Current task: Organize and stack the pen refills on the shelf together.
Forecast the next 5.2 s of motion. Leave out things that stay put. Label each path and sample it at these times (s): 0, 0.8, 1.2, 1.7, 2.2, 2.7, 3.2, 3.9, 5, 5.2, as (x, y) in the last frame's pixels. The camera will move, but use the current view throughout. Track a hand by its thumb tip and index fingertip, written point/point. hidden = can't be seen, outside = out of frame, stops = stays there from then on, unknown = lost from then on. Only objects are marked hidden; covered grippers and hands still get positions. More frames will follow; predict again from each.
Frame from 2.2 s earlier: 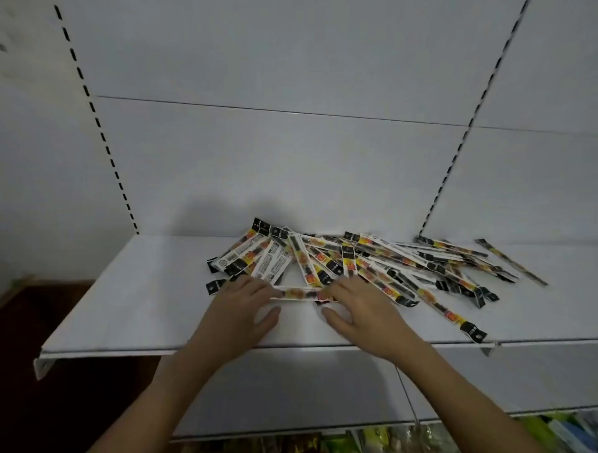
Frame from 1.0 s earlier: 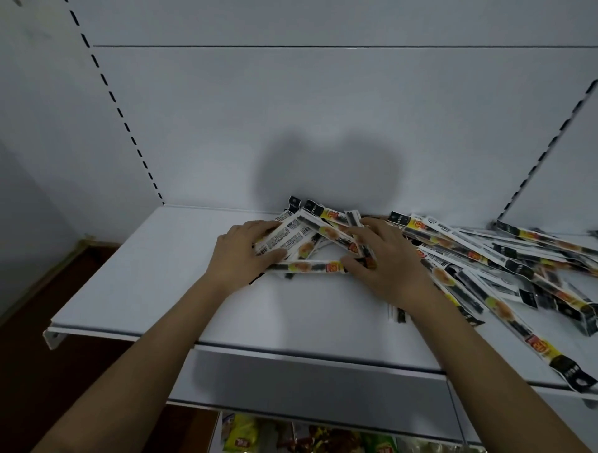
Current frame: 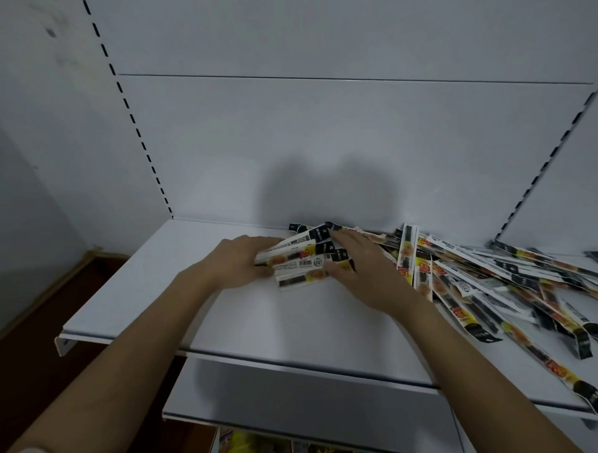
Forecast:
bunch of packaged pen refills: (301, 256) (300, 266) (311, 265) (307, 266) (320, 268) (323, 271) (323, 271) (331, 260) (324, 271) (324, 262)
left hand: (274, 267)/(284, 238) (306, 289)/(298, 239) (319, 286)/(316, 244) (375, 288)/(372, 252) (351, 283)/(335, 233) (317, 234)/(322, 230) (273, 224)/(297, 208) (353, 287)/(337, 237) (325, 276)/(325, 243) (346, 288)/(327, 290)
right hand: (326, 263)/(332, 229) (365, 239)/(371, 226) (423, 165)/(414, 173) (379, 251)/(405, 268) (377, 260)/(409, 255) (409, 237)/(411, 229) (362, 257)/(381, 235) (395, 192)/(399, 187) (336, 287)/(336, 252) (357, 264)/(357, 255)

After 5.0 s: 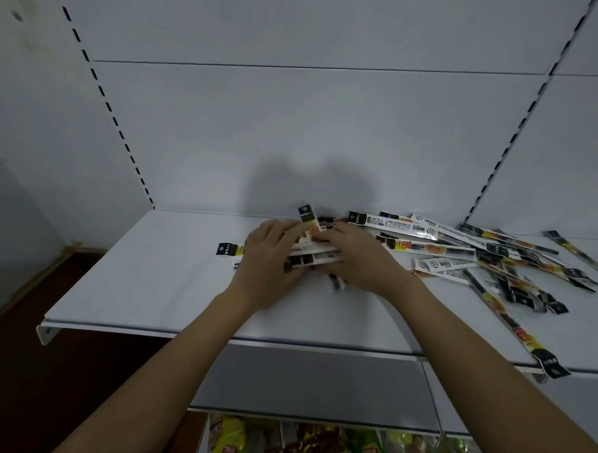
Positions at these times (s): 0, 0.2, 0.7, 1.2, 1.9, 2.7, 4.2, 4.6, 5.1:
bunch of packaged pen refills: (304, 252) (303, 244) (306, 248) (306, 255) (301, 253) (290, 260) (304, 255) (307, 241) (294, 241)
left hand: (306, 258)/(305, 227) (324, 267)/(307, 270) (335, 267)/(324, 241) (346, 260)/(354, 248) (341, 280)/(344, 262) (322, 318)/(320, 246) (326, 284)/(320, 232) (333, 268)/(320, 220) (302, 271)/(284, 210)
right hand: (316, 269)/(316, 236) (336, 246)/(336, 239) (364, 216)/(366, 219) (378, 202)/(374, 201) (386, 188)/(392, 182) (289, 288)/(289, 262) (341, 222)/(347, 216) (336, 153)/(338, 154) (309, 229)/(306, 217)

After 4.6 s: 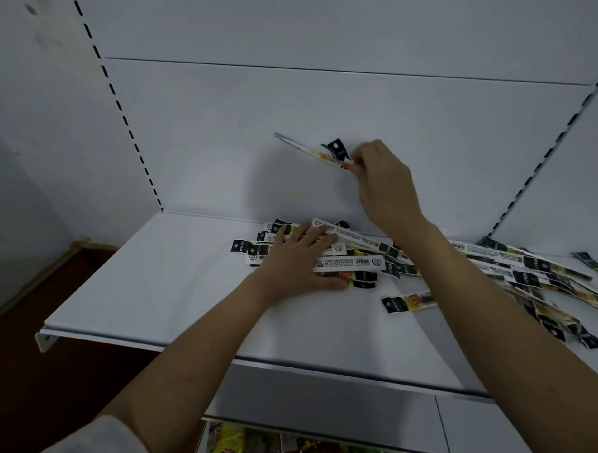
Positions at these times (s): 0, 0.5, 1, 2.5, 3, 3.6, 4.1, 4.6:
bunch of packaged pen refills: (318, 252) (305, 253) (310, 252) (293, 246) stops
second bunch of packaged pen refills: (519, 280) (519, 280) (519, 280) (519, 280) (554, 281) outside outside outside
single packaged pen refill: (587, 260) (587, 260) (587, 260) (587, 260) (587, 260) outside hidden hidden
left hand: (345, 284)/(333, 231) (313, 288)/(295, 220) (316, 283)/(301, 214) (391, 299)/(386, 238) (479, 306)/(463, 250) (499, 295)/(477, 255) (503, 297)/(471, 245) (507, 299)/(470, 241)
right hand: (354, 163)/(355, 164) (321, 242)/(318, 228) (352, 235)/(355, 226) (404, 237)/(400, 221) (506, 329)/(503, 263) outside (529, 267)/(518, 270) (528, 304)/(536, 255)

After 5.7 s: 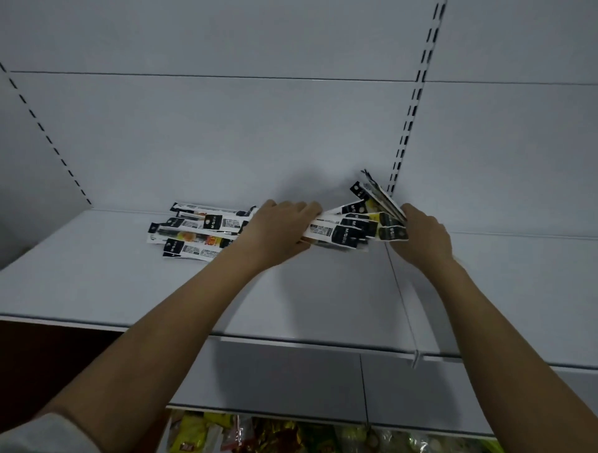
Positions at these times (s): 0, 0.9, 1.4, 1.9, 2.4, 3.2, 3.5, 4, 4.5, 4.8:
bunch of packaged pen refills: (201, 232) (207, 239) (210, 241) (213, 247) (223, 251) (207, 250) (213, 231) (199, 237) (195, 241) (195, 241)
pair of packaged pen refills: hidden hidden hidden hidden hidden hidden hidden hidden (195, 276) (179, 240)
left hand: (311, 233)/(315, 209) (218, 273)/(215, 215) (206, 271)/(203, 214) (167, 221)/(143, 215) (165, 188)/(167, 203) (202, 294)/(206, 229) (216, 259)/(215, 208) (191, 273)/(191, 235) (181, 282)/(190, 275) (143, 250)/(150, 255)
right hand: (396, 231)/(401, 225) (241, 225)/(259, 209) (229, 235)/(260, 230) (249, 221)/(283, 220) (252, 207)/(272, 211) (212, 254)/(235, 223) (212, 239)/(236, 213) (239, 232)/(233, 229) (210, 269)/(208, 267) (244, 242)/(234, 239)

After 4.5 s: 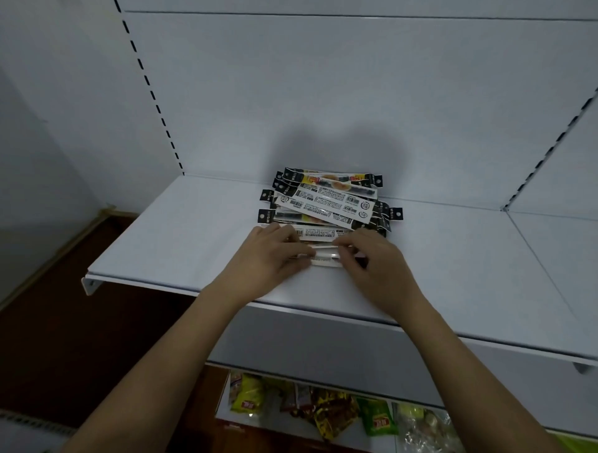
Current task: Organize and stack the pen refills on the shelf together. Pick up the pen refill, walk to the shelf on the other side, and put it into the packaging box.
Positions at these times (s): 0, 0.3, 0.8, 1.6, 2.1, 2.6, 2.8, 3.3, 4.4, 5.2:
pair of packaged pen refills: (322, 252) (307, 212) (265, 185) (294, 203) (302, 219) (290, 188) (283, 182) (444, 332) outside outside
second pair of packaged pen refills: hidden hidden (317, 229) (335, 197) (343, 190) (410, 197) (416, 193) outside hidden hidden
left hand: (310, 258)/(311, 251) (271, 221)/(273, 227) (249, 209)/(252, 219) (266, 226)/(272, 216) (281, 228)/(282, 227) (294, 207)/(296, 232) (291, 199)/(301, 200) (441, 349)/(455, 370) outside outside
right hand: (343, 247)/(337, 244) (382, 219)/(372, 216) (336, 228)/(339, 230) (328, 205)/(336, 201) (348, 198)/(356, 209) (395, 209)/(399, 237) (398, 205)/(381, 222) outside unknown

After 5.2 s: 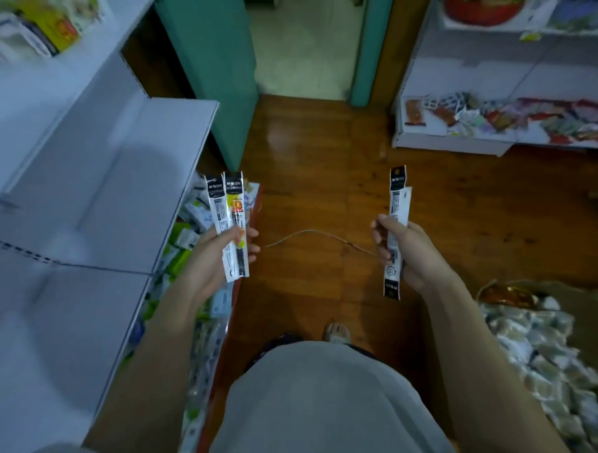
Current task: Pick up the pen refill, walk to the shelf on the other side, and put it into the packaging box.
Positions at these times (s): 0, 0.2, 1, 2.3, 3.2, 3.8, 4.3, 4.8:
pair of packaged pen refills: (230, 225) (242, 176) outside outside outside outside hidden hidden
second pair of packaged pen refills: (397, 232) (380, 161) outside hidden hidden hidden hidden hidden
yellow and white packaging box: (45, 33) (45, 33) (45, 33) (40, 22) outside outside outside outside
left hand: (239, 228)/(248, 221) (250, 176)/(258, 176) outside outside/(18, 18) outside outside outside outside
right hand: (378, 216)/(372, 230) (360, 153)/(363, 166) outside outside outside outside outside outside

